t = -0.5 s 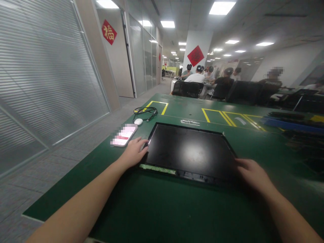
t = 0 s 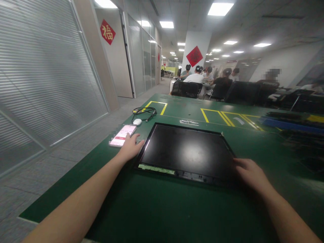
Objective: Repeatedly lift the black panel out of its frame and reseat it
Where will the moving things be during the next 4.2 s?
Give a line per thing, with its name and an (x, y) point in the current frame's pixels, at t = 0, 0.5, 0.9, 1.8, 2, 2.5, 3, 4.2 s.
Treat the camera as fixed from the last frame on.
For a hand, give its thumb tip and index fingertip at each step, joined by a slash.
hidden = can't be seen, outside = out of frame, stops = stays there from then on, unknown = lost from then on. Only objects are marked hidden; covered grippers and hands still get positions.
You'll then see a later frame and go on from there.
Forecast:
black flat panel: (187, 148) (187, 148) (187, 148) (187, 146) (186, 145) (186, 145) (187, 146) (186, 140)
left hand: (144, 140)/(139, 136) (144, 141)/(141, 136) (145, 142)/(141, 139) (146, 142)/(150, 138) (146, 142)/(148, 135) (147, 141)/(145, 136) (150, 146)/(150, 138) (153, 143)/(154, 130)

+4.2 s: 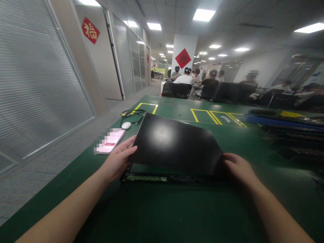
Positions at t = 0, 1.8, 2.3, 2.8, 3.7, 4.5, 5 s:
black flat panel: (177, 141) hidden hidden (245, 145) (242, 142) stops
left hand: (142, 147)/(143, 134) (144, 162)/(147, 154) stops

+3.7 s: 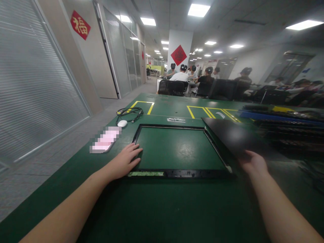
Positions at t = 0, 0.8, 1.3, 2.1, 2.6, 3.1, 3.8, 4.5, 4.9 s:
black flat panel: (235, 136) (235, 136) (236, 135) (201, 136) (180, 140) (166, 139) (170, 139) stops
left hand: (141, 159)/(144, 151) (140, 159)/(144, 151) (141, 158)/(143, 150) (125, 135)/(137, 136) (121, 138)/(126, 133) (117, 137)/(121, 131) (128, 142)/(134, 133) (131, 143)/(135, 134) (133, 144)/(137, 135)
right hand: (243, 152)/(247, 149) (243, 151)/(246, 148) (247, 149)/(247, 145) (250, 148)/(248, 144) (224, 152)/(221, 148) (221, 151)/(216, 144) (220, 150)/(218, 144) (218, 150)/(217, 147) (221, 151)/(218, 150)

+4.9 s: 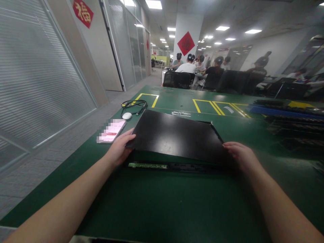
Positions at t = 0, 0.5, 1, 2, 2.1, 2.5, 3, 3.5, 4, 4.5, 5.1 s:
left hand: (138, 136)/(141, 128) (139, 136)/(143, 129) (140, 139)/(143, 132) (140, 137)/(142, 128) (140, 138)/(142, 128) (141, 139)/(142, 129) (141, 141)/(142, 133) (142, 145)/(141, 137) (141, 146)/(141, 138) stops

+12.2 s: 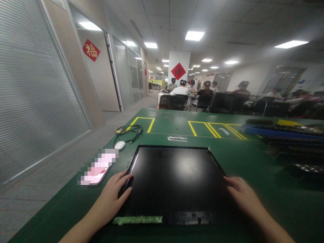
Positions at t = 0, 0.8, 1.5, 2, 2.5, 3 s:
left hand: (129, 186)/(132, 176) (126, 184)/(127, 175) (126, 207)/(137, 186) (128, 206)/(140, 195) (130, 202)/(138, 189) (126, 188)/(131, 178)

